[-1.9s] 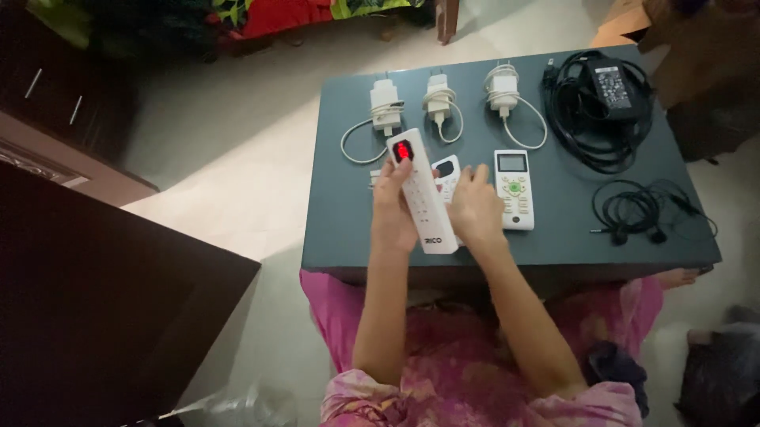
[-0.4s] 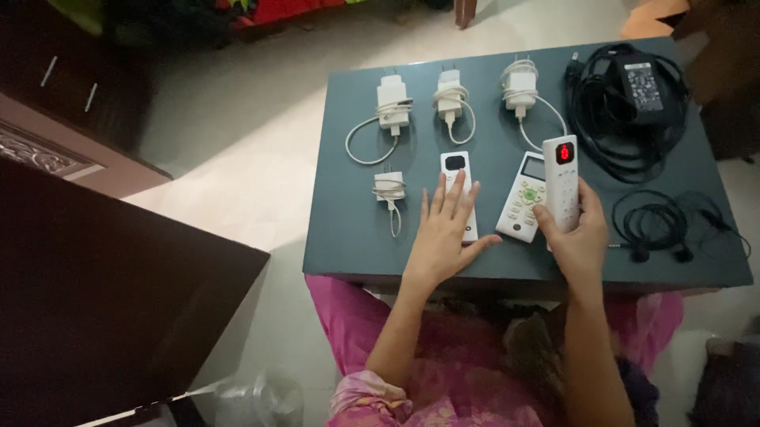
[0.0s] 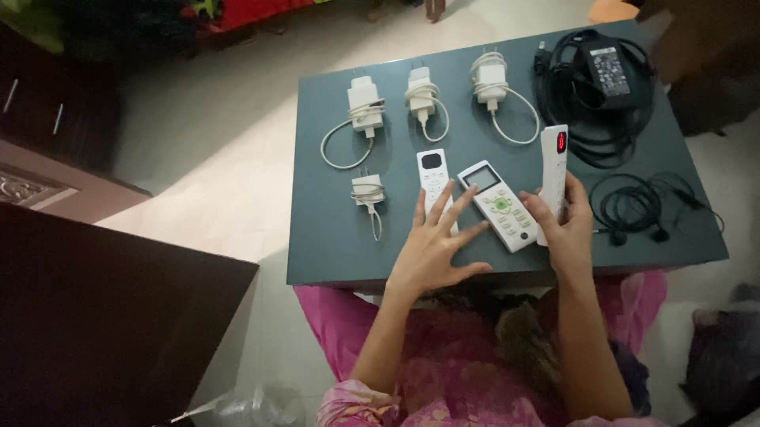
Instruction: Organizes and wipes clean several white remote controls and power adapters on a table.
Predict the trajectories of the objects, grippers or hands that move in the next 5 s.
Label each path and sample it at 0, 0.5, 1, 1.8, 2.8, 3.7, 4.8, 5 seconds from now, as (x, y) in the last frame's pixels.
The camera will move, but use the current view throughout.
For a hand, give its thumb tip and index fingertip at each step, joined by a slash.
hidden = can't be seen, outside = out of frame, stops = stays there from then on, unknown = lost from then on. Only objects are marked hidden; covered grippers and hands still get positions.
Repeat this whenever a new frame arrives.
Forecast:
slim white RICO remote: (552, 185) (539, 183) (576, 199) (522, 190) (521, 201) stops
white remote with screen and green buttons: (500, 206) (492, 201) (505, 197) (486, 200) (487, 197) (491, 196) (478, 194) (478, 196)
brownish patterned cleaning cloth: (525, 342) (525, 342) (525, 342) (525, 342) (531, 336) (533, 265) (493, 303) (486, 311)
left hand: (490, 271)/(487, 228) (500, 256)/(472, 204) (511, 249)/(485, 190) (465, 219)/(475, 191) (473, 225)/(473, 193) (462, 209)/(490, 198) (449, 205)/(488, 186) (450, 207)/(490, 189)
right hand: (532, 199)/(551, 171) (520, 202)/(540, 171) (561, 218)/(563, 171) (510, 222)/(542, 179) (526, 335)/(549, 328) (537, 239)/(553, 237) (486, 286)/(487, 274) (470, 279)/(477, 249)

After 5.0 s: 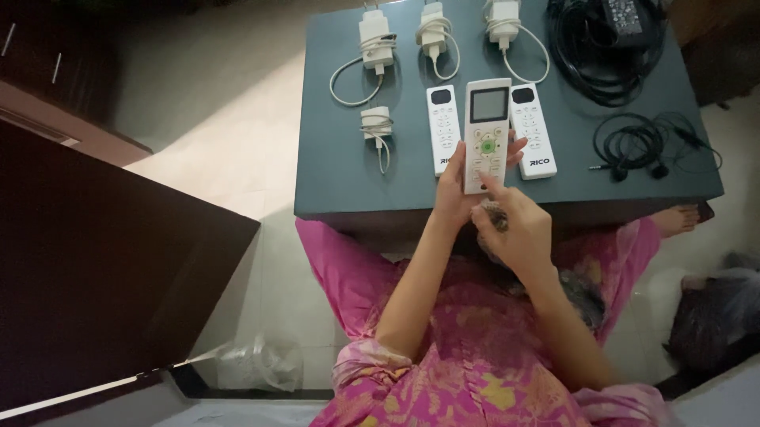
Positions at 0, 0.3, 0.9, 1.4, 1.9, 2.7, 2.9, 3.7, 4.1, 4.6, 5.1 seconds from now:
brownish patterned cleaning cloth: (493, 225) (491, 227) (501, 223) (495, 219) (497, 221) (506, 216) (529, 161) (496, 207) (484, 225) (484, 226) (492, 216)
left hand: (459, 141)/(500, 124) (459, 141)/(503, 125) (457, 141)/(499, 123) (455, 143)/(499, 126) (457, 138)/(499, 122) (451, 141)/(491, 122) (452, 142)/(485, 131) (451, 140)/(492, 120) stops
right hand: (476, 208)/(485, 175) (470, 204)/(479, 172) (495, 196)/(521, 161) (479, 193)/(498, 159) (475, 206)/(488, 167) (528, 171)/(525, 169) (554, 117)/(556, 121) (484, 203)/(494, 180) (487, 209)/(483, 188) (484, 205)/(476, 185) (487, 205)/(491, 189)

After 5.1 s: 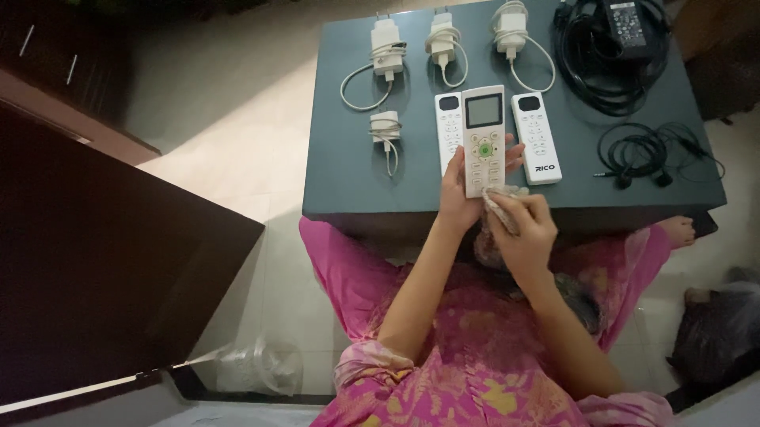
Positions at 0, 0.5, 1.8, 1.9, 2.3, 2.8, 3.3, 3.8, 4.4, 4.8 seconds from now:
brownish patterned cleaning cloth: (496, 219) (492, 220) (482, 223) (481, 219) (483, 214) (483, 223) (486, 236) (510, 228) (511, 248) (551, 229)
right hand: (491, 210)/(496, 194) (486, 206)/(487, 184) (489, 198)/(488, 177) (490, 195)/(488, 176) (491, 193)/(488, 172) (491, 198)/(489, 177) (485, 215)/(484, 195) (521, 216)/(539, 220) (528, 244)/(531, 229) (565, 212)/(565, 194)

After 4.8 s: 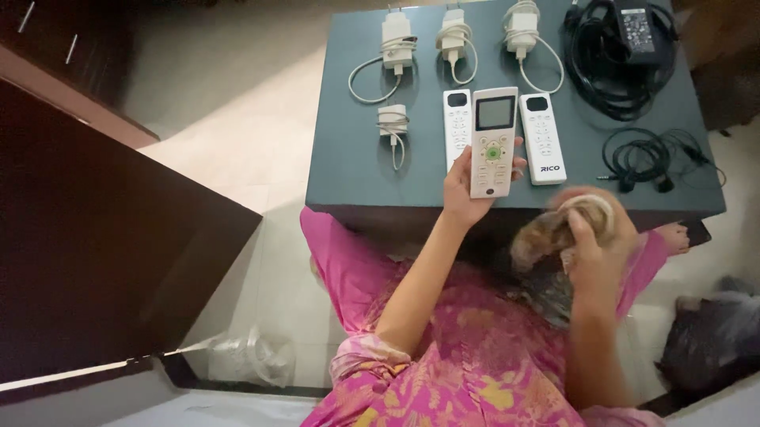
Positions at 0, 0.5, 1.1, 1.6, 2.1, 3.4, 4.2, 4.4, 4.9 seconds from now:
white remote with screen and green buttons: (493, 144) (494, 147) (510, 153) (514, 155) (506, 144) (496, 132) (497, 138) (496, 138) (497, 132)
brownish patterned cleaning cloth: (556, 231) (523, 160) (534, 134) (549, 140) (552, 200) (506, 230) (547, 229) (543, 233) hidden
left hand: (465, 147)/(503, 136) (466, 151)/(495, 144) (482, 148)/(513, 150) (487, 146)/(515, 144) (479, 140)/(514, 134) (467, 173)/(451, 136) (504, 182)/(501, 145) (500, 188)/(500, 143) (460, 178)/(444, 136)
right hand: (571, 215)/(571, 197) (523, 167)/(534, 126) (535, 155)/(526, 122) (549, 154)/(540, 132) (553, 182)/(573, 157) (481, 174)/(523, 140) (530, 181)/(564, 156) (517, 185)/(556, 157) (475, 166)/(516, 131)

